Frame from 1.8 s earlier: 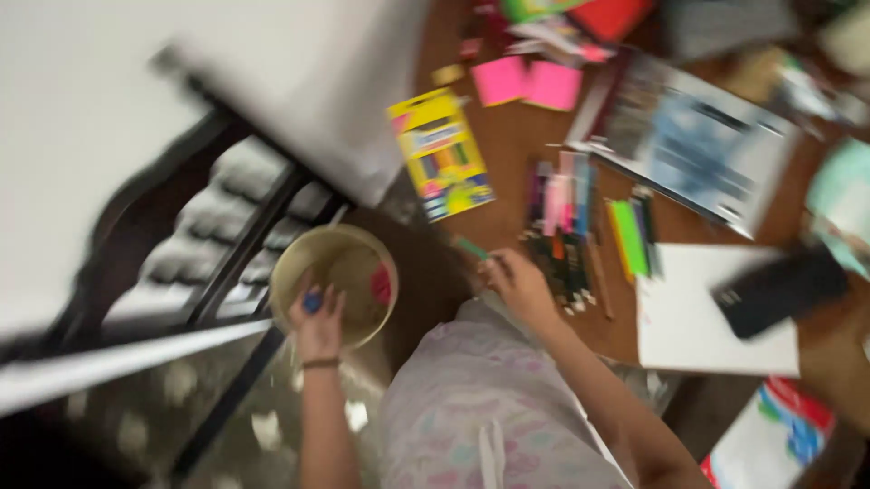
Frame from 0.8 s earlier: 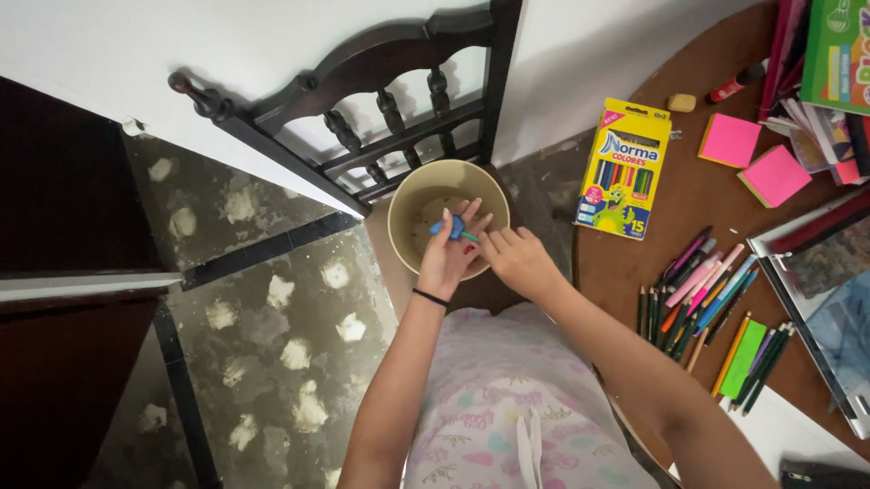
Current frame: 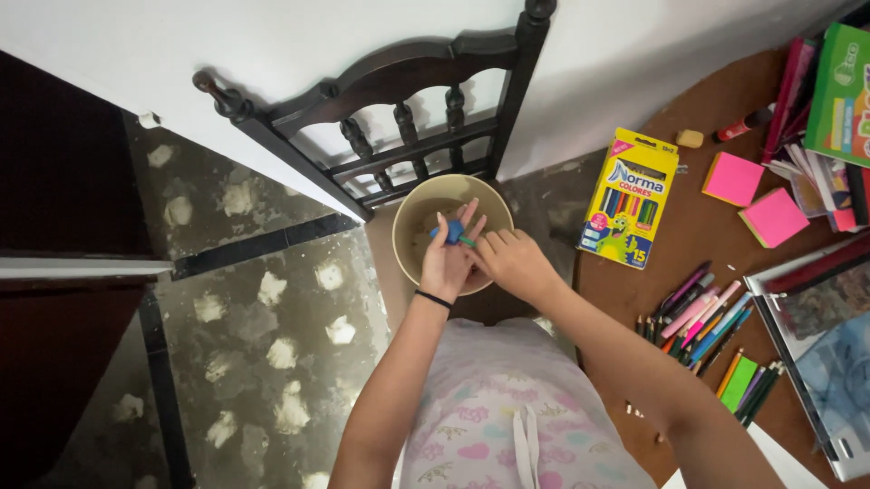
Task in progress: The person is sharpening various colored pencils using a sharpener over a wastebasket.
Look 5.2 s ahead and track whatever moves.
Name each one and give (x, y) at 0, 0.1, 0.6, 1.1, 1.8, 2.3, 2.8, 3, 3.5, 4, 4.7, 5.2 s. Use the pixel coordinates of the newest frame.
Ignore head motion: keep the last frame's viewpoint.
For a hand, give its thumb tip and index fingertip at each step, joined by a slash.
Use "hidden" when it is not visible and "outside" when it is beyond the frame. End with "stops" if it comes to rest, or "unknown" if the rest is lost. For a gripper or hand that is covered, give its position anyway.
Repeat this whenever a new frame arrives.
blue pencil sharpener: (451, 231) (452, 231) (455, 233) (456, 228) (456, 229) (451, 234) (453, 230) (455, 227) (433, 238) (425, 241) (453, 223) (440, 228)
short green pencil: (472, 244) (471, 245) (477, 250) (473, 244) (475, 246) (470, 248) (475, 247) (475, 247) (495, 260) (553, 272) hidden hidden
left hand: (437, 215)/(467, 205) (438, 214)/(469, 205) (444, 220)/(471, 207) (443, 213)/(471, 204) (444, 215)/(472, 203) (437, 221)/(462, 209) (437, 217)/(468, 201) (438, 214)/(472, 196) (423, 222)/(442, 226) (423, 232)/(430, 227) (453, 214)/(459, 213) (440, 215)/(451, 213)
right hand: (474, 257)/(484, 248) (488, 261)/(481, 241) (476, 243)/(481, 256) (474, 248)/(480, 248) (476, 254)/(478, 250) (478, 263)/(479, 252) (482, 240)/(481, 253) (484, 245)/(487, 256) (504, 257)/(494, 275) (552, 286)/(538, 274) (734, 428)/(742, 429) (704, 434)/(711, 442)

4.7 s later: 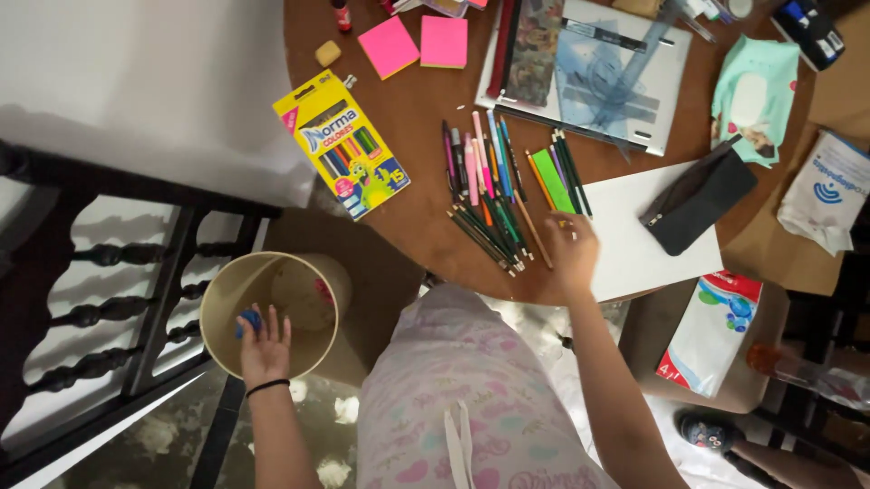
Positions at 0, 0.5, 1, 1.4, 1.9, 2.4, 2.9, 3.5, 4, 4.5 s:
blue pencil sharpener: (250, 322) (244, 338) (246, 341) (238, 341) (235, 355) (219, 381) (207, 382) (210, 376) (207, 377) (218, 367)
orange pencil with eraser: (541, 183) (541, 183) (536, 209) (545, 206) (455, 319) (297, 331) (250, 361) (287, 345) (294, 331) (274, 342)
left hand: (237, 320)/(249, 307) (230, 333)/(240, 318) (231, 335)/(240, 321) (225, 339)/(231, 323) (224, 354)/(227, 333) (191, 394)/(193, 360) (179, 399)/(185, 358) (188, 385)/(212, 340) (179, 387)/(203, 343) (194, 376)/(219, 338)
right hand: (548, 221)/(554, 214) (553, 236)/(562, 236) (548, 240)/(562, 238) (571, 240)/(577, 237) (451, 269)/(447, 265) (309, 343)/(307, 332) (272, 361)/(236, 363) (281, 344)/(292, 355) (292, 336)/(321, 337) (277, 355)/(286, 339)

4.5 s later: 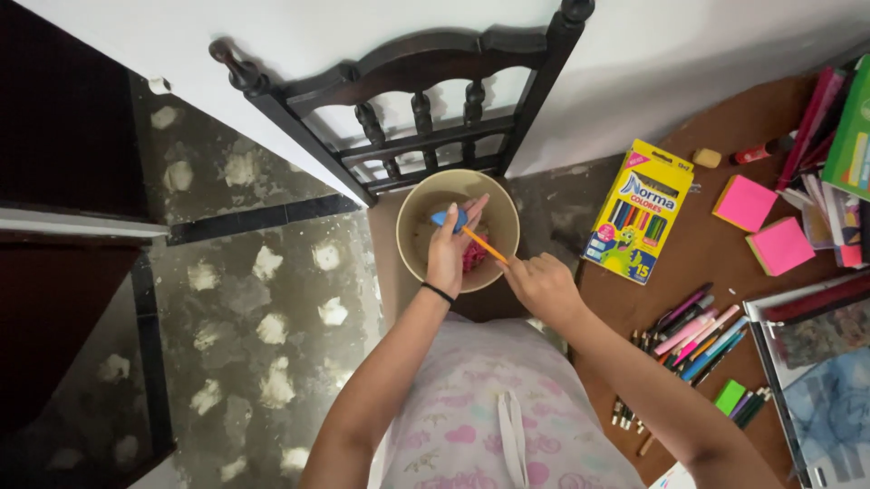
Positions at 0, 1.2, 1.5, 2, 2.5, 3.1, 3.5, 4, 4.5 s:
blue pencil sharpener: (455, 219) (452, 222) (450, 219) (452, 222) (453, 227) (458, 215) (434, 217) (450, 231) (452, 222)
orange pencil with eraser: (492, 251) (492, 251) (492, 252) (494, 247) (493, 254) (490, 263) (509, 268) (518, 270) (500, 263)
left hand: (450, 208)/(472, 204) (441, 210)/(465, 204) (443, 206)/(469, 197) (445, 210)/(468, 205) (444, 213)/(467, 205) (447, 206)/(475, 200) (425, 203)/(443, 198) (464, 233)/(451, 232) (434, 211)/(468, 197)
right hand: (499, 266)/(509, 264) (503, 264)/(503, 266) (501, 256)/(504, 273) (498, 256)/(513, 255) (495, 266)/(504, 258) (504, 265)/(496, 280) (523, 271)/(508, 288) (530, 278)/(518, 286) (511, 282)/(512, 265)

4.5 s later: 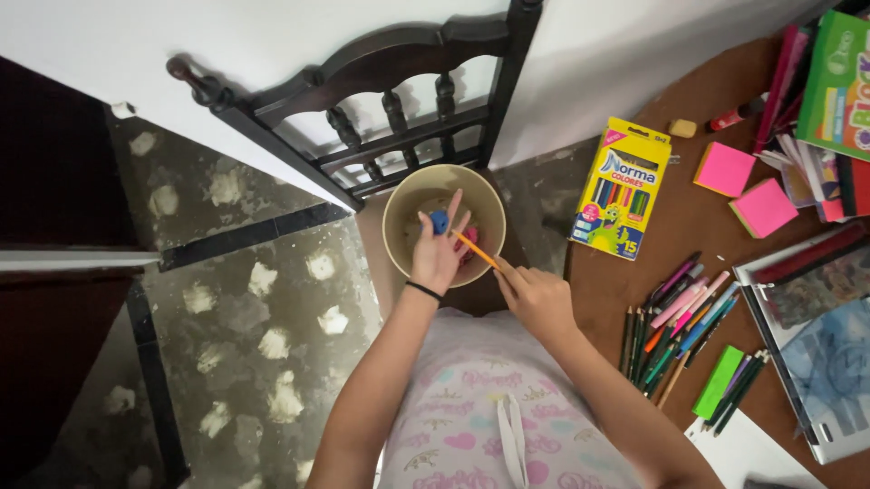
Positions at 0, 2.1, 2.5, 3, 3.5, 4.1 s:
blue pencil sharpener: (438, 221) (437, 212) (402, 205) (417, 227) stops
orange pencil with eraser: (487, 258) (479, 250) (489, 250) (512, 234) (523, 236) (550, 235)
left hand: (418, 211)/(451, 195) (424, 207)/(450, 205) (394, 196)/(426, 189) (406, 214)/(431, 220) stops
right hand: (499, 276)/(498, 259) (492, 251)/(497, 271) (504, 250)/(507, 277) (529, 240)/(520, 273) (536, 244)/(523, 269) (513, 260)/(524, 251)

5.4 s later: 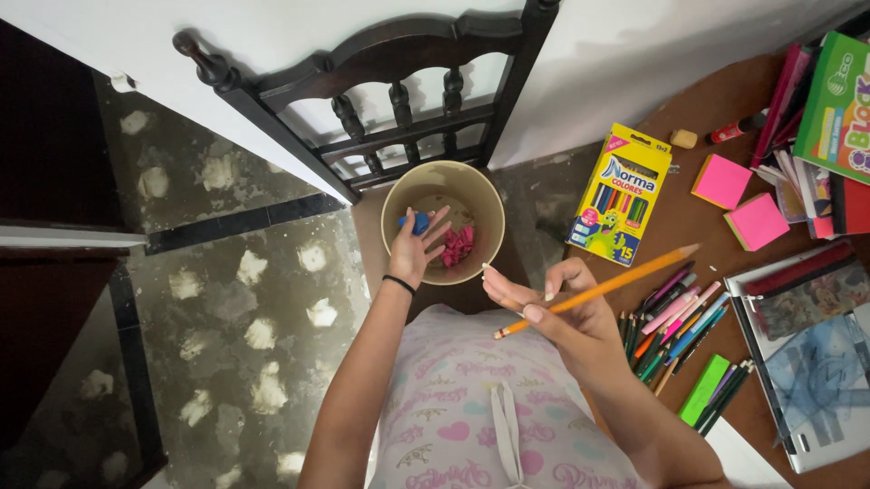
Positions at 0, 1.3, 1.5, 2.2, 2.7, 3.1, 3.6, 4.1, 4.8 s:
blue pencil sharpener: (419, 223) (418, 223) (421, 221) (437, 223) (420, 223) (444, 202) (449, 208) (444, 208) (443, 204)
orange pencil with eraser: (598, 289) (562, 257) (539, 237) (509, 243) (576, 285) (684, 399) (672, 397) stops
long dark green pencil: hidden hidden hidden hidden hidden (741, 412) (741, 412) (741, 412) (753, 432)
left hand: (409, 209)/(433, 218) (409, 208)/(433, 217) (409, 208)/(436, 214) (450, 230)/(433, 221) (431, 225)/(419, 220) (446, 199)/(447, 197) (456, 202)/(453, 196) (448, 203)/(449, 196) (445, 197)/(448, 190)
right hand: (531, 313)/(550, 296) (519, 270)/(531, 254) (507, 253)/(513, 238) (504, 259)/(500, 248) (573, 307)/(568, 297) (673, 412)/(682, 411) (702, 449)/(705, 450) (717, 447)/(720, 449) (728, 463)/(733, 472)

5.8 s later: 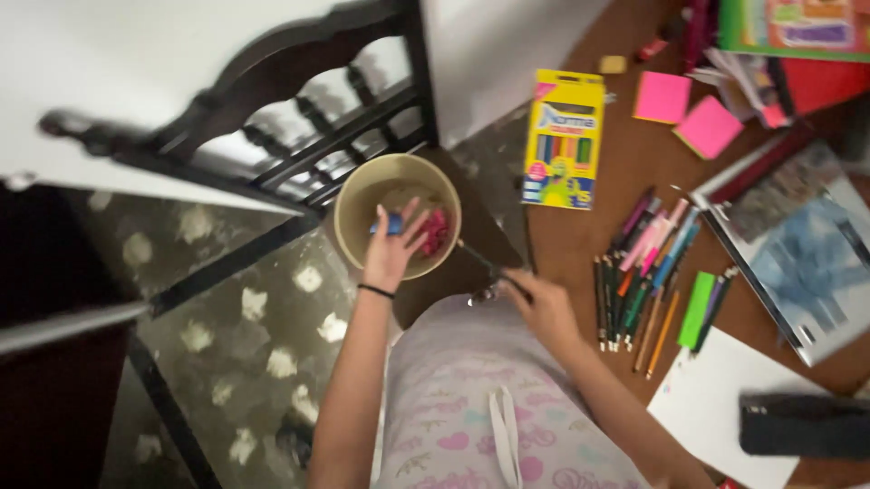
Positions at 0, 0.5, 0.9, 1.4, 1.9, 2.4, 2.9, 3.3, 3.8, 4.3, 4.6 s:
blue pencil sharpener: (390, 224) (409, 225) (418, 223) (420, 225) (405, 223) stops
long dark green pencil: (495, 269) (446, 245) (456, 242) (467, 252) (449, 243) stops
left hand: (378, 210)/(403, 209) (396, 208)/(422, 213) (409, 209)/(438, 205) (415, 214)/(442, 206) (399, 205)/(429, 204) (400, 204)/(424, 204) (402, 205)/(423, 205) (396, 203)/(418, 202) stops
right hand: (503, 293)/(501, 280) (468, 265)/(462, 239) (476, 259)/(476, 238) (469, 251)/(470, 267) (471, 261)/(495, 264) (463, 265)/(487, 271) (472, 254)/(482, 285) (467, 264)/(487, 264) (471, 260)/(482, 292) (476, 266)/(474, 259) (465, 256)/(485, 268)

